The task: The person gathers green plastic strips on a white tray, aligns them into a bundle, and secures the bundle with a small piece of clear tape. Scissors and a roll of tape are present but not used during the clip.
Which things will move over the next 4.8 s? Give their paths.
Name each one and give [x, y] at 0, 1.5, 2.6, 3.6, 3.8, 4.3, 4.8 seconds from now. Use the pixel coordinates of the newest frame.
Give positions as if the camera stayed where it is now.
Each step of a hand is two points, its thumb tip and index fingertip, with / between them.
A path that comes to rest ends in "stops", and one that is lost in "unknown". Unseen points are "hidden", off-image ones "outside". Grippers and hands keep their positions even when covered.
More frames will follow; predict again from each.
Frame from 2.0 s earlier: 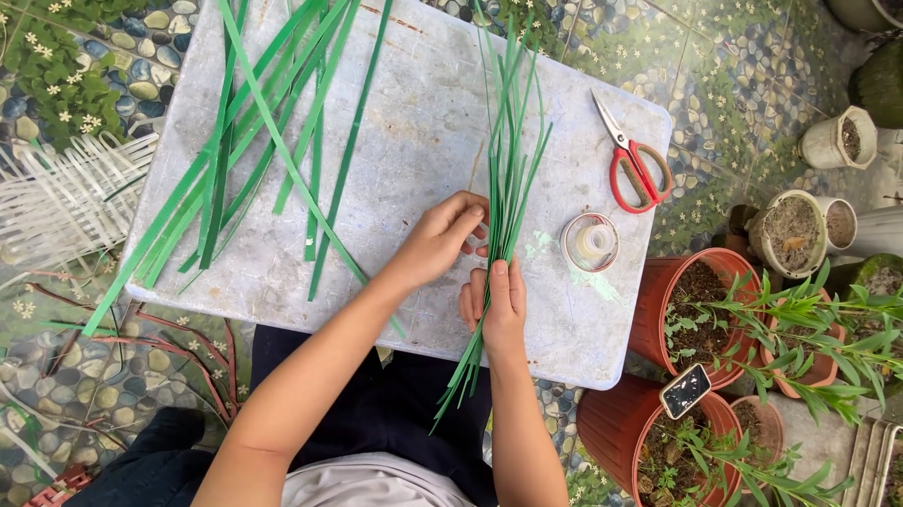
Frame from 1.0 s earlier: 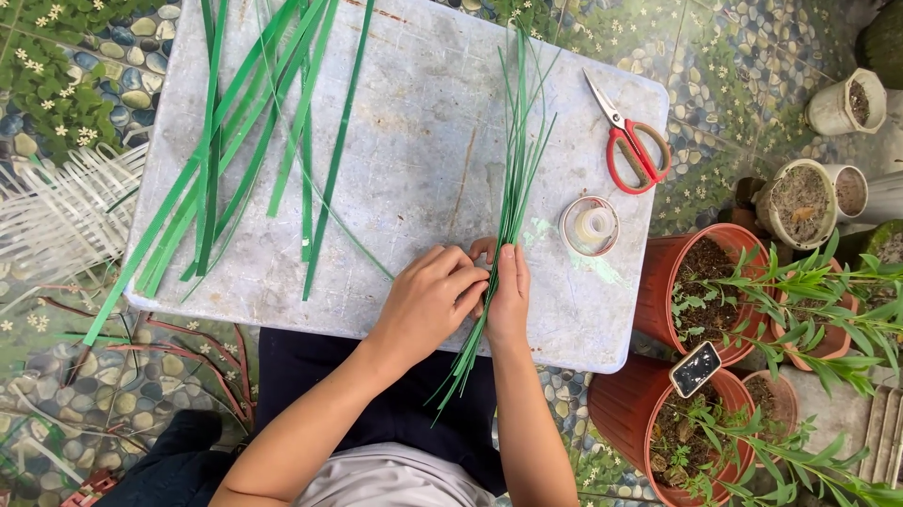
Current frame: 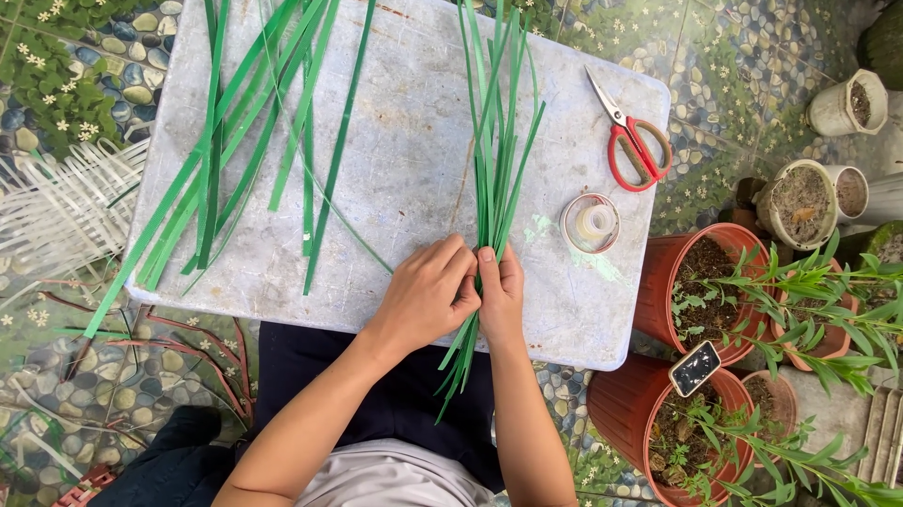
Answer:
bundle of green plastic strips: [494, 218] [502, 209] [518, 205] [526, 205] [555, 215] [583, 218] [675, 263]
light green plastic strip: [302, 155] [302, 155] [346, 166] [305, 160] stops
left hand: [469, 282]/[464, 279] [529, 387]/[524, 298] [437, 292]/[431, 285] [461, 279]/[454, 230] [474, 333]/[473, 280] [467, 333]/[461, 358] [475, 347]/[452, 358]
right hand: [490, 245]/[480, 256] [488, 253]/[488, 246] [516, 249]/[481, 254] [504, 254]/[486, 272] [520, 257]/[497, 278] [520, 261]/[499, 288] [587, 288]/[547, 326]

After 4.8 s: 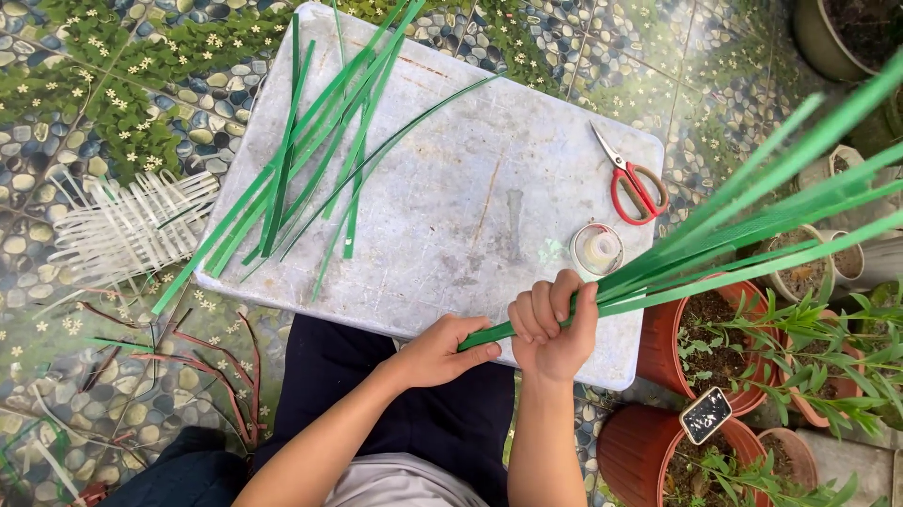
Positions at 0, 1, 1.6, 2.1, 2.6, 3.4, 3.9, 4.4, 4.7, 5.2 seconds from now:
bundle of green plastic strips: [670, 268] [621, 161] [564, 148] [581, 163] [571, 168] [574, 172] [548, 146] [567, 128] [571, 121] [577, 86]
left hand: [497, 348]/[476, 358] [539, 255]/[506, 268] [517, 245]/[502, 262] [533, 259]/[497, 262] [525, 272]/[508, 267] [506, 252]/[487, 265] [509, 242]/[496, 257] [497, 246]/[496, 259] [508, 236]/[500, 254] [524, 191]/[514, 212]
right hand: [598, 285]/[564, 319] [526, 183]/[534, 220] [490, 185]/[496, 220] [491, 200]/[490, 223] [504, 234]/[509, 202] [504, 181]/[506, 219] [497, 174]/[491, 194] [523, 154]/[506, 199] [532, 145]/[513, 183] [567, 111]/[539, 135]

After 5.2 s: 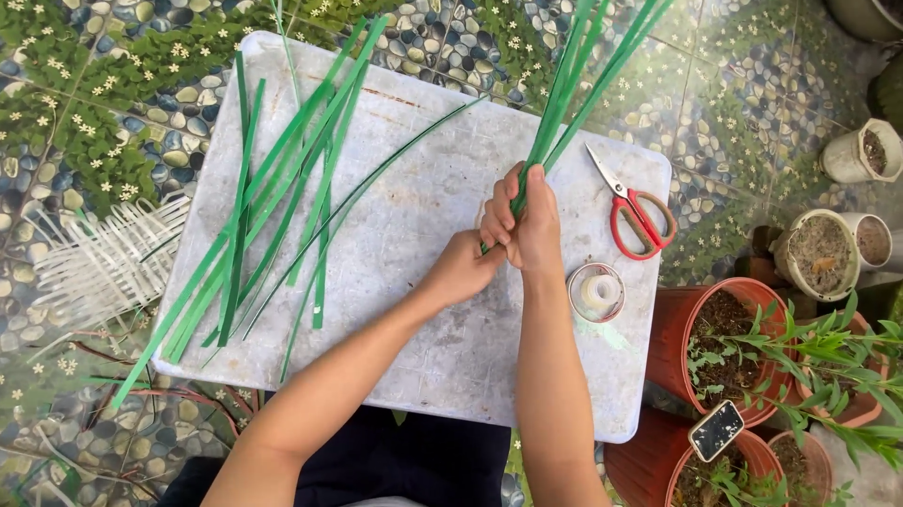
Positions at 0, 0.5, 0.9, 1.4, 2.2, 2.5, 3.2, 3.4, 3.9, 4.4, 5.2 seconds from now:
bundle of green plastic strips: [553, 130] [599, 137] [573, 126] [537, 139] [427, 169] [439, 174] [450, 172] [536, 163] [610, 142] [617, 172] [653, 160]
left hand: [500, 242]/[488, 271] [511, 273]/[476, 298] [514, 260]/[498, 285] [464, 185]/[466, 202] [459, 184]/[453, 213] [468, 201]/[450, 235] [445, 180]/[483, 194] [450, 188]/[489, 185] [513, 289]/[499, 290] [506, 258]/[475, 280] [520, 261]/[511, 271]
right hand: [540, 167]/[509, 195] [551, 213]/[516, 229] [538, 186]/[516, 193] [526, 180]/[510, 197] [426, 241]/[413, 234] [425, 266]/[423, 252] [430, 244]/[430, 239] [499, 208]/[485, 203] [560, 190]/[540, 190] [581, 215]/[530, 217] [589, 194]/[564, 210]

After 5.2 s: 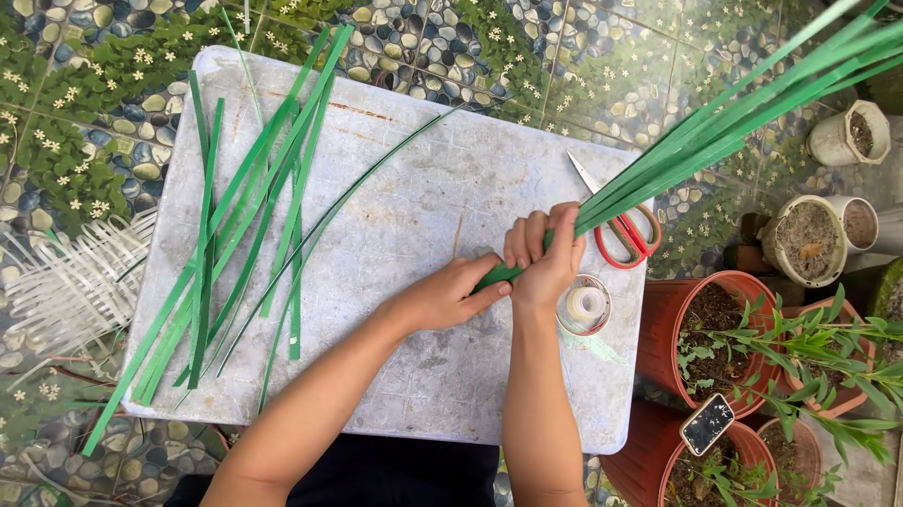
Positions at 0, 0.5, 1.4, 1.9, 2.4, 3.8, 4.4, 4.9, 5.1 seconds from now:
bundle of green plastic strips: [642, 176] [638, 172] [663, 182] [663, 195] [682, 218] [657, 167] [654, 164] [652, 167] [635, 157]
left hand: [508, 282]/[499, 291] [501, 291]/[496, 297] [506, 280]/[497, 285] [500, 272]/[494, 280] [504, 296]/[508, 278] [505, 300]/[505, 284] [506, 299]/[504, 285] [506, 305]/[512, 286] [502, 289]/[504, 297]
right hand: [577, 212]/[551, 229] [577, 213]/[548, 228] [583, 214]/[560, 243] [566, 226]/[545, 253] [630, 217]/[601, 251] [580, 204]/[567, 241] [578, 206]/[566, 240] [571, 203]/[566, 236] [556, 204]/[553, 239]

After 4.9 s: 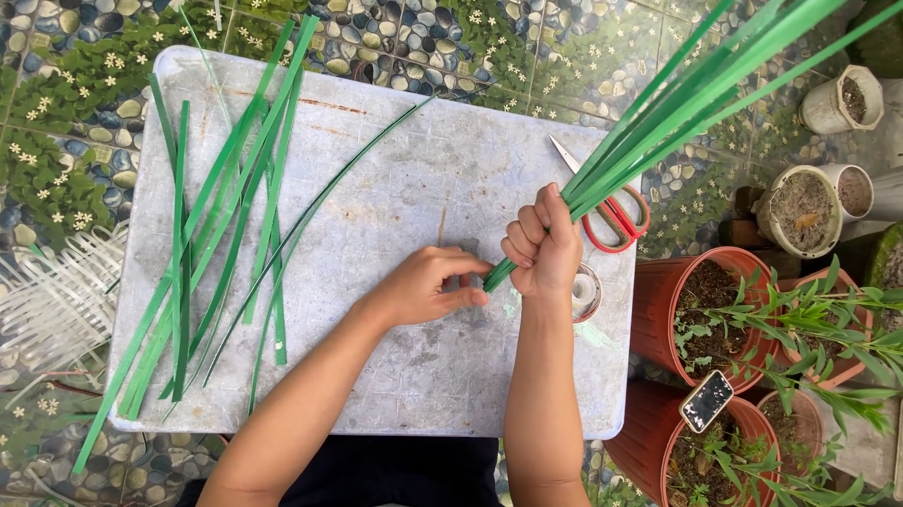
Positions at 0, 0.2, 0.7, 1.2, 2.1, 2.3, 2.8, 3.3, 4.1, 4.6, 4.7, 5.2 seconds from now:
bundle of green plastic strips: [632, 145] [614, 136] [610, 139] [607, 139] [630, 148] [608, 141] [595, 139] [604, 144] [609, 144] [614, 147] [616, 148] [655, 169]
left hand: [491, 297]/[497, 276] [487, 280]/[490, 288] [481, 281]/[494, 286] [482, 289]/[494, 279] [493, 308]/[503, 237] [487, 296]/[508, 254] [492, 298]/[513, 278] [498, 307]/[518, 276] [499, 303]/[516, 284] [500, 300]/[512, 274] [500, 298]/[512, 275] [501, 303]/[509, 254]
right hand: [552, 188]/[550, 222] [536, 189]/[536, 225] [537, 190]/[533, 224] [549, 189]/[533, 222] [561, 186]/[552, 219] [544, 182]/[536, 214] [544, 182]/[532, 212] [553, 182]/[541, 211] [561, 186]/[547, 212] [568, 188]/[552, 216] [568, 188]/[553, 217] [579, 192]/[563, 228]

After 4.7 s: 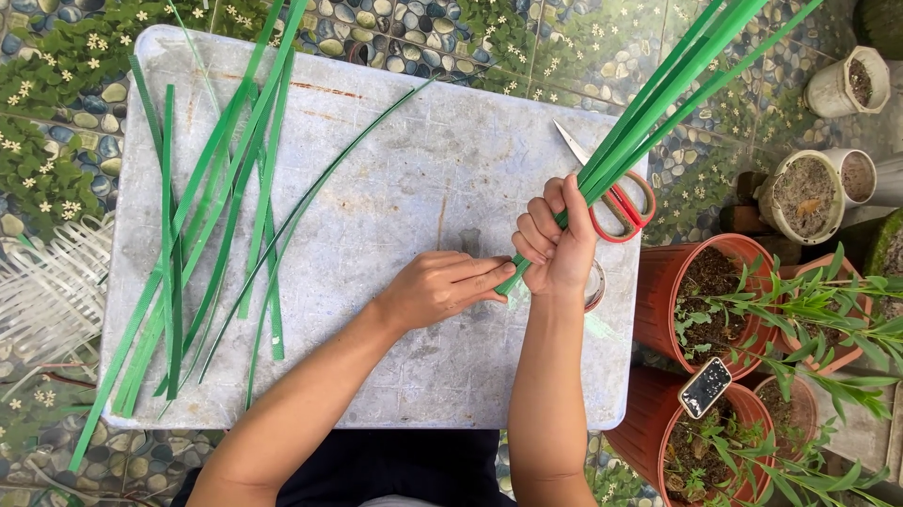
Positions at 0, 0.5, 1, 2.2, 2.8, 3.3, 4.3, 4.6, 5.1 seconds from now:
bundle of green plastic strips: [628, 138] [668, 160] [680, 202] [666, 189] [669, 175] [668, 159] [668, 162] [661, 148] [585, 113]
left hand: [503, 294]/[516, 271] [504, 299]/[513, 248] [499, 277]/[493, 231] [478, 241]/[485, 230] [478, 238]/[485, 229] [477, 236]/[486, 229] [477, 238]/[483, 230] [475, 237]/[481, 229] [459, 234]/[467, 215]
right hand: [575, 180]/[559, 210] [587, 183]/[569, 221] [604, 192]/[579, 227] [559, 181]/[554, 213] [564, 175]/[556, 206] [561, 173]/[552, 204] [561, 174]/[549, 203] [564, 170]/[551, 196] [517, 181]/[508, 219]

